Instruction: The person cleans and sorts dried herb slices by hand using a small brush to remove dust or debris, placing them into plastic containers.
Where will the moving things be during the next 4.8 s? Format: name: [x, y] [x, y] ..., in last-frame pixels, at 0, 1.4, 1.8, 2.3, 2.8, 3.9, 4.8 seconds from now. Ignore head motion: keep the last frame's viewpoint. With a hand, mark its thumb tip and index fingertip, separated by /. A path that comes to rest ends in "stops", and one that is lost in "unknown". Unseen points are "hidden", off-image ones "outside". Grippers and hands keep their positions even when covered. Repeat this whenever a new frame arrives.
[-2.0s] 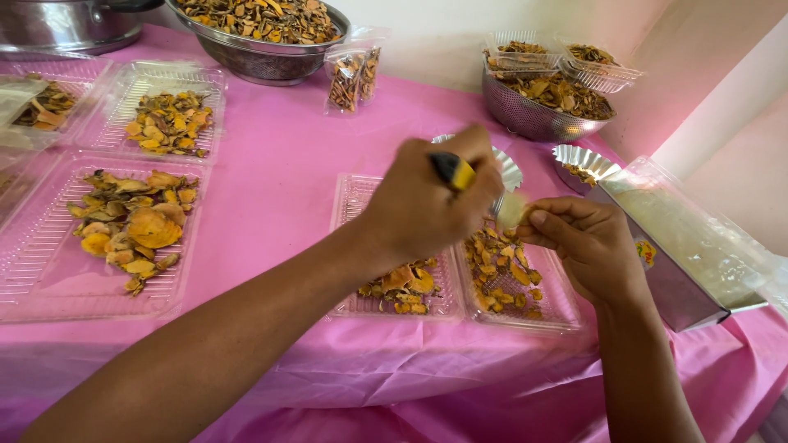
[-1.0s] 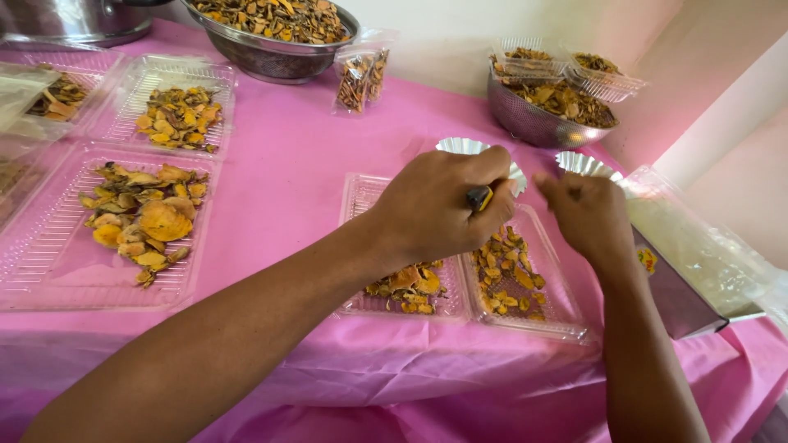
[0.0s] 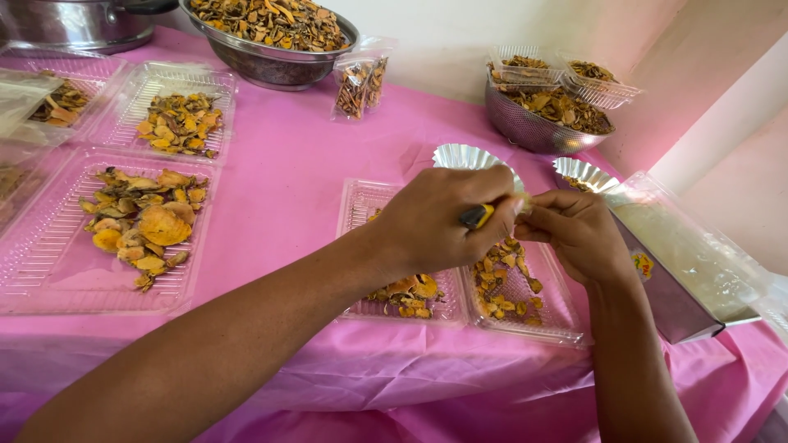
small brush with yellow and black handle: [488, 213] [484, 190] [484, 175] [465, 178] [501, 203] [482, 232] [485, 220]
dried herb slice: [524, 204] [523, 220] hidden hidden hidden hidden hidden
left hand: [515, 197]/[509, 210] [508, 190]/[497, 204] [504, 142]/[491, 173] [488, 175]/[468, 183] [515, 222]/[539, 195] [485, 263]/[482, 248] [483, 249]/[493, 226]
right hand: [528, 212]/[521, 207] [536, 223]/[537, 219] [543, 258]/[552, 262] [526, 171]/[534, 144] [553, 161]/[561, 155] [520, 181]/[522, 175] [494, 282]/[483, 266]

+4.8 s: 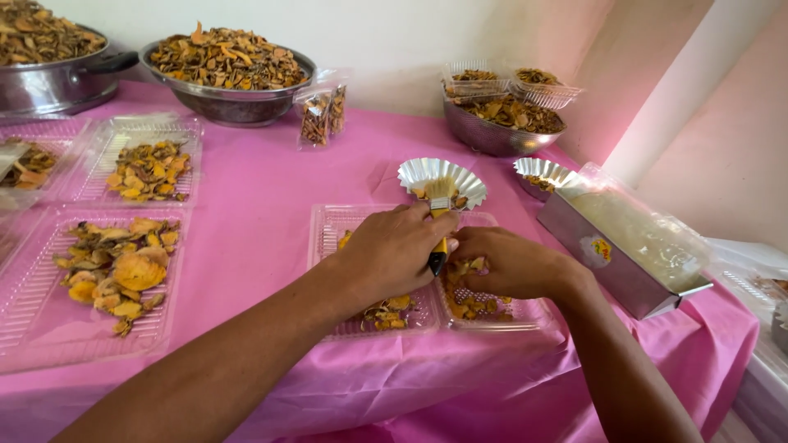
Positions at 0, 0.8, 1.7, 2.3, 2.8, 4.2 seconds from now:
small brush with yellow and black handle: [440, 228] [442, 222] [443, 225] [449, 218] [453, 238] [446, 233]
left hand: [440, 256]/[448, 233] [448, 240]/[454, 225] [452, 242]/[454, 228] [462, 223]/[471, 212] [471, 237]/[462, 249] [466, 226]/[462, 234]
right hand: [457, 286]/[447, 271] [481, 252]/[462, 235] [472, 272]/[465, 266] [480, 248]/[468, 236] [490, 227]/[484, 216] [496, 220]/[495, 209]

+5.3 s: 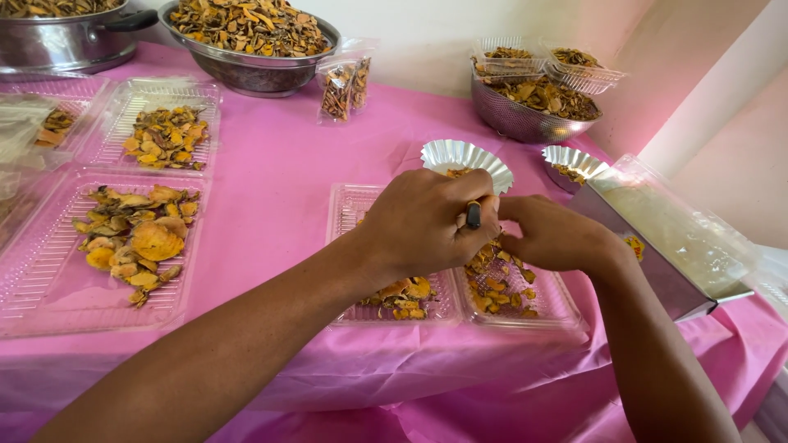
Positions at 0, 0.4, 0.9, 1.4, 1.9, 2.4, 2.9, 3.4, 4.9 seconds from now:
small brush with yellow and black handle: [474, 214] [479, 218] [470, 225] [472, 258] [480, 220] [459, 212] [455, 214] [458, 224] [484, 234]
dried herb slice: hidden hidden hidden [499, 232] [508, 208] [508, 202] hidden hidden hidden
left hand: [494, 207]/[481, 211] [495, 213]/[484, 217] [499, 221]/[490, 221] [500, 266]/[501, 267] [503, 216]/[501, 230] [479, 208]/[471, 226] [479, 209]/[469, 224] [487, 219]/[478, 227] [509, 231]/[516, 235]
right hand: [484, 239]/[471, 231] [474, 251]/[495, 248] [497, 232]/[488, 230] [497, 240]/[494, 241] [517, 215]/[515, 209] [517, 208]/[509, 206] [523, 195]/[524, 214] [519, 280]/[510, 270] [516, 220]/[510, 217]

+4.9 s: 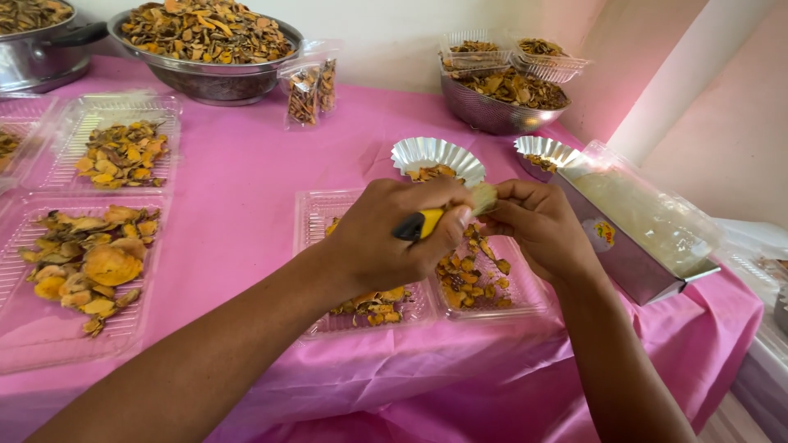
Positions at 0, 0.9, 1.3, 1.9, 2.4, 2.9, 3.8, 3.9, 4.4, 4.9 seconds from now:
small brush with yellow and black handle: [443, 215] [421, 200] [407, 191] [428, 222] [418, 217] [436, 215] [432, 209] [430, 206] [413, 200] [403, 181]
dried herb slice: hidden hidden hidden hidden [473, 206] [476, 194] [473, 202] [477, 203] [486, 203] [456, 155]
left hand: [466, 210]/[475, 215] [442, 195]/[438, 218] [435, 181]/[427, 198] [453, 209]/[446, 218] [451, 208]/[452, 211] [458, 211]/[457, 226] [446, 215]/[445, 231] [448, 201]/[442, 219] [433, 190]/[431, 217] [426, 174]/[427, 187]
right hand: [485, 203]/[479, 201] [481, 197]/[479, 190] [485, 167]/[488, 172] [475, 257]/[483, 254] [476, 213]/[475, 209] [478, 201]/[480, 200] [480, 208]/[481, 210] [481, 211]/[482, 213] [491, 207]/[488, 208] [465, 160]/[470, 145]

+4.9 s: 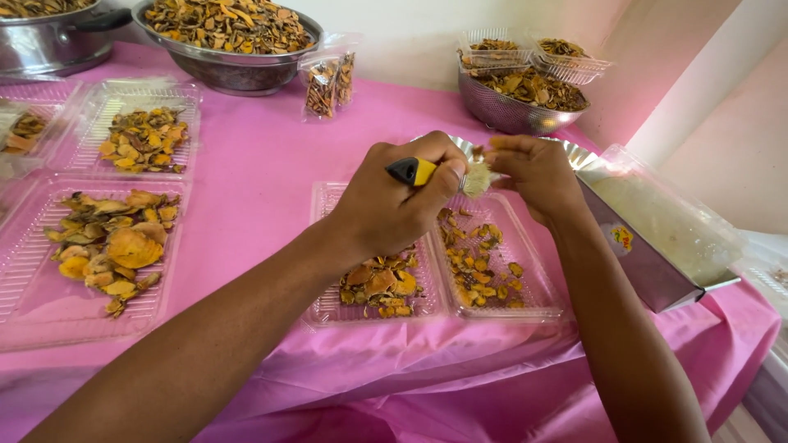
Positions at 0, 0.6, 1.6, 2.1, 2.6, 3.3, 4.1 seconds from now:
small brush with yellow and black handle: [436, 174] [469, 191] [460, 218] [460, 220] [462, 219] [465, 221] [452, 223]
left hand: [460, 167]/[459, 181] [477, 220]/[492, 187] [474, 251]/[469, 228] [467, 252]/[469, 227] [470, 250]/[473, 222] [457, 252]/[469, 230] [468, 229]/[474, 217]
right hand: [488, 158]/[494, 143] [537, 131]/[529, 171] [532, 142]/[522, 156] [531, 142]/[521, 157] [531, 144]/[522, 160] [532, 147]/[537, 149] [474, 260]/[451, 233]

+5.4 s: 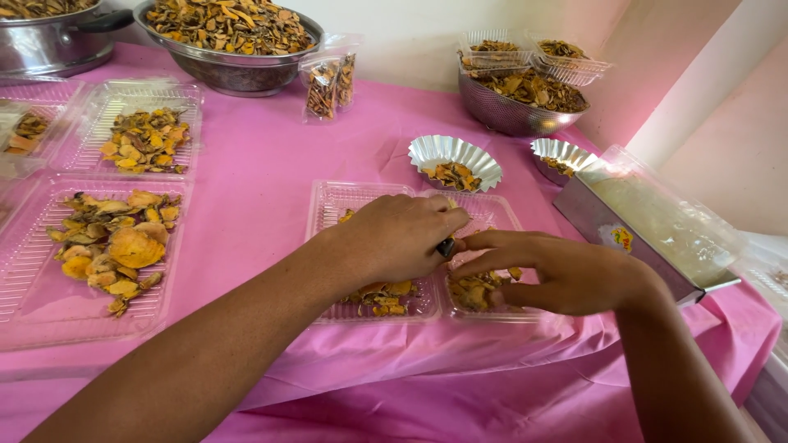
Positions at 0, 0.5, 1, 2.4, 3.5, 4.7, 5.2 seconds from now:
small brush with yellow and black handle: [446, 244] [444, 228] [472, 175] [495, 211] [469, 218] [475, 187] [420, 149]
left hand: [443, 245]/[448, 235] [427, 254]/[448, 233] [487, 178]/[486, 184] [511, 208]/[506, 215] [492, 213]/[474, 228] [492, 182]/[486, 192] [440, 155]/[425, 162]
right hand: [492, 295]/[447, 281] [520, 322]/[511, 303] [564, 296]/[543, 277] [558, 301]/[546, 287] [552, 320]/[537, 301] [520, 343]/[510, 317] [461, 224]/[450, 218]

